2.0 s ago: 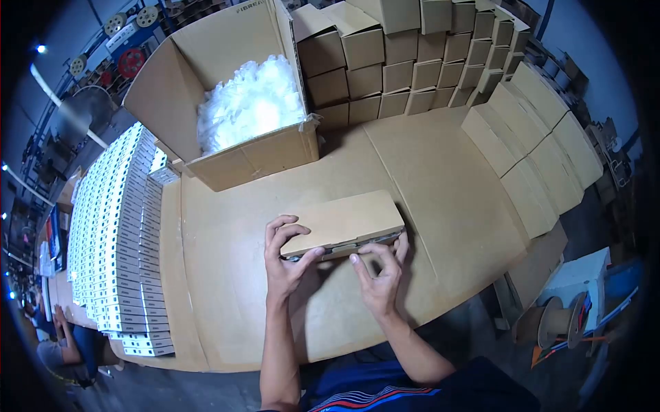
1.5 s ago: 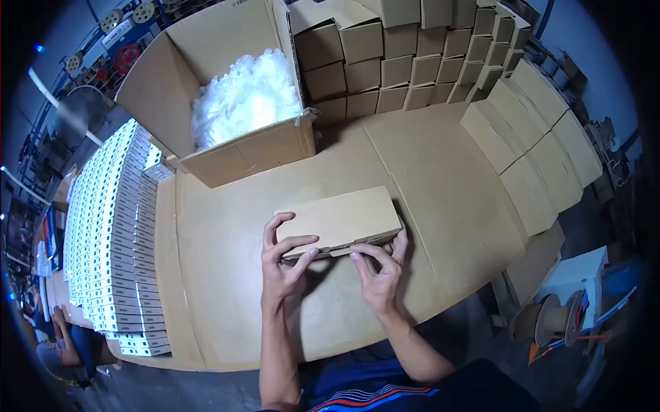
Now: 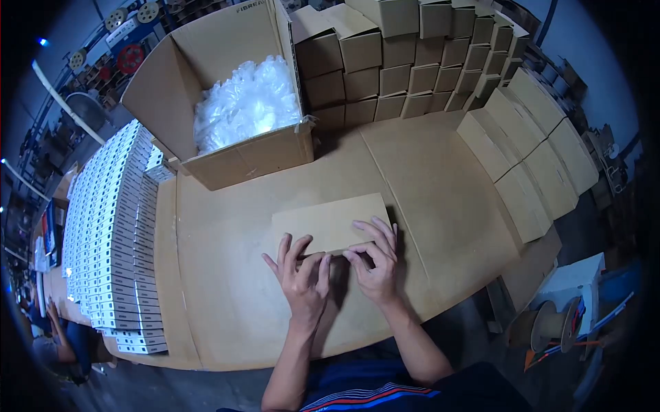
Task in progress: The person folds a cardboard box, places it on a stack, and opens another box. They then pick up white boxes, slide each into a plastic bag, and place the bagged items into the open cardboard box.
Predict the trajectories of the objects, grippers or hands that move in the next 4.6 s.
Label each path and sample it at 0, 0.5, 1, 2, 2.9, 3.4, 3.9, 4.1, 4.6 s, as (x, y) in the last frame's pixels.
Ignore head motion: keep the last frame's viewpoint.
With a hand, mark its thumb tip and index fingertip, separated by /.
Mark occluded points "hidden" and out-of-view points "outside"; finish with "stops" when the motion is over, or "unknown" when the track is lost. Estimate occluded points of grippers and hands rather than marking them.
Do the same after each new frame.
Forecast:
brown cardboard box: (331, 226) (329, 227) (335, 226) (403, 217) (527, 102) stops
left hand: (327, 259)/(324, 258) (326, 259)/(321, 263) (326, 252)/(303, 234) (359, 239)/(347, 206) (507, 92)/(500, 73) (509, 93)/(502, 80) (506, 84)/(498, 63) (472, 7)/outside outside
right hand: (346, 254)/(352, 254) (348, 253)/(354, 256) (351, 249)/(370, 215) (424, 250)/(459, 217) (541, 130)/(554, 132) (542, 132)/(552, 133) (540, 121)/(550, 115) (485, 58)/(490, 44) (430, 22)/(429, 7)

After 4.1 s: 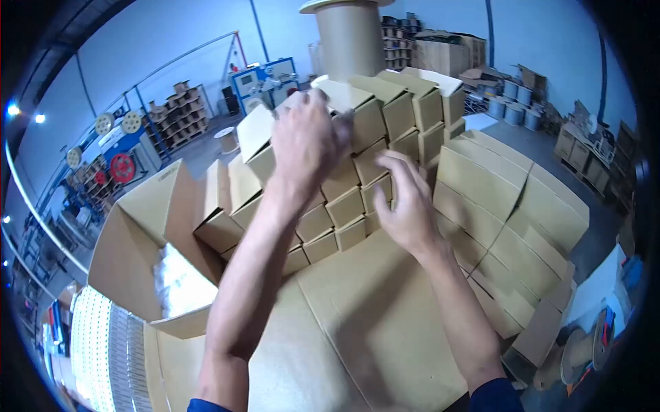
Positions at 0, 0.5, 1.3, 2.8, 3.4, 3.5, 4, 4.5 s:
brown cardboard box: (260, 147) (271, 154) (213, 353) outside (224, 351) (224, 356) (213, 355) (222, 348)
left hand: (347, 115)/(320, 104) (281, 115)/(250, 113) (144, 370)/(146, 333) outside/(197, 410) (187, 353)/(177, 342) (191, 360)/(177, 347) (183, 348)/(181, 341) (196, 346)/(191, 338)
right hand: (381, 186)/(381, 162) (310, 160)/(306, 139) (271, 348)/(297, 249) (292, 408)/(282, 395) (252, 316)/(261, 307) (250, 327)/(257, 313) (236, 342)/(219, 330) (238, 333)/(222, 299)

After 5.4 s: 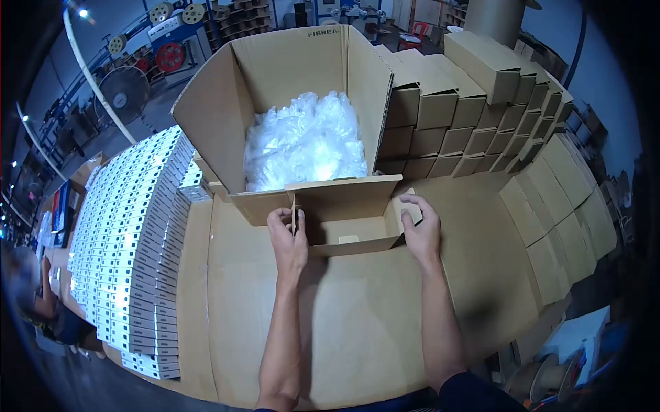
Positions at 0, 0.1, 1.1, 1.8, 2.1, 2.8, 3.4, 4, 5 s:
small white box: hidden hidden hidden (179, 197) (185, 210) (340, 119) (348, 113) (410, 297) (382, 330)
clear plastic bag: hidden hidden hidden hidden hidden hidden (298, 124) (372, 335) (363, 316)
left hand: (301, 212)/(288, 211) (302, 213)/(287, 212) (214, 224)/(207, 218) (196, 211)/(187, 193) (189, 223)/(185, 212) (294, 154)/(300, 143) (296, 121)/(284, 122) (334, 337)/(361, 306) (341, 340)/(341, 340)
right hand: (406, 212)/(404, 198) (406, 211)/(405, 195) (271, 254)/(256, 235) (194, 197)/(192, 166) (199, 211)/(198, 182) (346, 140)/(321, 126) (306, 150)/(336, 112) (401, 317)/(399, 317) (362, 352)/(368, 335)

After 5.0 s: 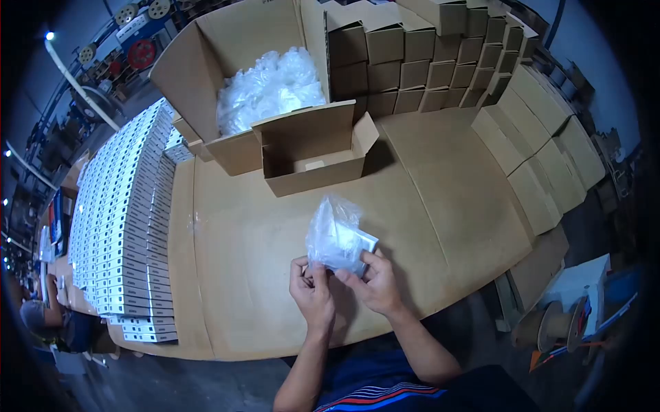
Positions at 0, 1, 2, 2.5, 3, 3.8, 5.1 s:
small white box: (356, 248) (387, 245) (393, 255) (392, 259) (381, 260) (354, 273) (348, 279)
clear plastic bag: (334, 235) (346, 264) (351, 260) (347, 270) (353, 287) (354, 294) (348, 279)
left hand: (314, 261)/(317, 263) (316, 242)/(292, 230) (280, 220)/(277, 213) (360, 288)/(345, 270) (367, 297)/(351, 278) (366, 295)/(342, 272) (317, 288)/(316, 257)
right hand: (338, 273)/(343, 257) (385, 275)/(388, 268) (379, 274)/(384, 268) (388, 283)/(386, 271) (396, 270)/(389, 270) (377, 274)/(359, 265) (379, 263)/(373, 260)

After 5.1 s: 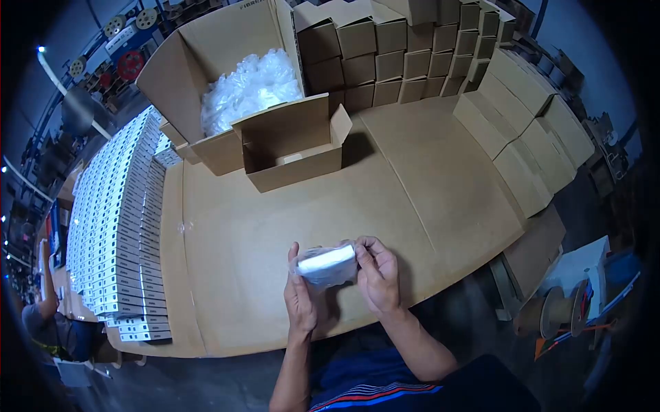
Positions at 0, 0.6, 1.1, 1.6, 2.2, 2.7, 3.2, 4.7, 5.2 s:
small white box: (327, 265) (340, 266) (334, 269) (330, 268) (330, 267) (318, 254) (320, 119) (330, 137) (330, 137)
clear plastic bag: (327, 265) (340, 264) (334, 266) (327, 264) (328, 269) (315, 257) (318, 116) (330, 135) (330, 135)
left hand: (295, 274)/(295, 245) (338, 274)/(328, 254) (309, 260)/(321, 261) (294, 259)/(311, 260) (325, 278)/(320, 261) (315, 264)/(308, 245) (272, 195)/(253, 161) (172, 188)/(167, 179) (171, 174)/(164, 164)
right hand: (357, 247)/(351, 245) (374, 239)/(372, 238) (346, 265)/(342, 259) (339, 276)/(335, 257) (341, 275)/(340, 256) (340, 262)/(335, 253) (325, 129)/(329, 121) (186, 190)/(175, 172) (162, 161)/(161, 138)

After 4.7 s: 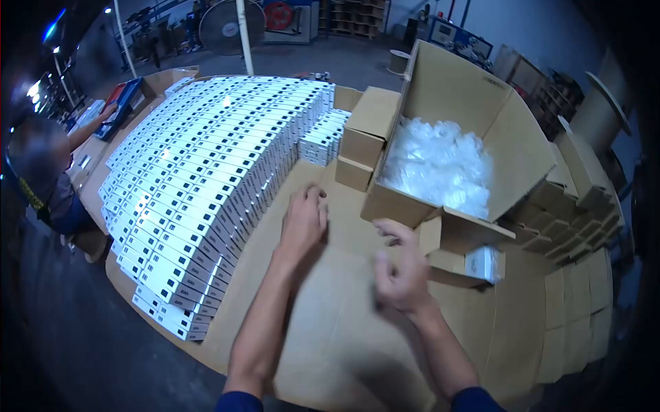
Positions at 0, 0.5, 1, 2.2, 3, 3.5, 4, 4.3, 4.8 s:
small white box: hidden (306, 149) (306, 171) (502, 165) (473, 369) (461, 372) (461, 377) (463, 375) (465, 370)
clear plastic bag: hidden hidden hidden (474, 151) (451, 359) (434, 377) (444, 386) (446, 389) (429, 375)
left hand: (323, 206)/(322, 191) (312, 176)/(313, 161) (305, 182)/(305, 171) (472, 149)/(463, 146) (453, 371)/(451, 361) (424, 388)/(426, 383) (437, 390)/(450, 386) (440, 385)/(447, 388) (440, 397)/(420, 346)
right hand: (381, 254)/(385, 227) (312, 155)/(326, 130) (316, 166)/(320, 134) (484, 171)/(490, 159) (458, 381)/(458, 374) (439, 388)/(443, 385) (442, 395)/(450, 390) (440, 395)/(451, 389) (442, 387)/(450, 382)

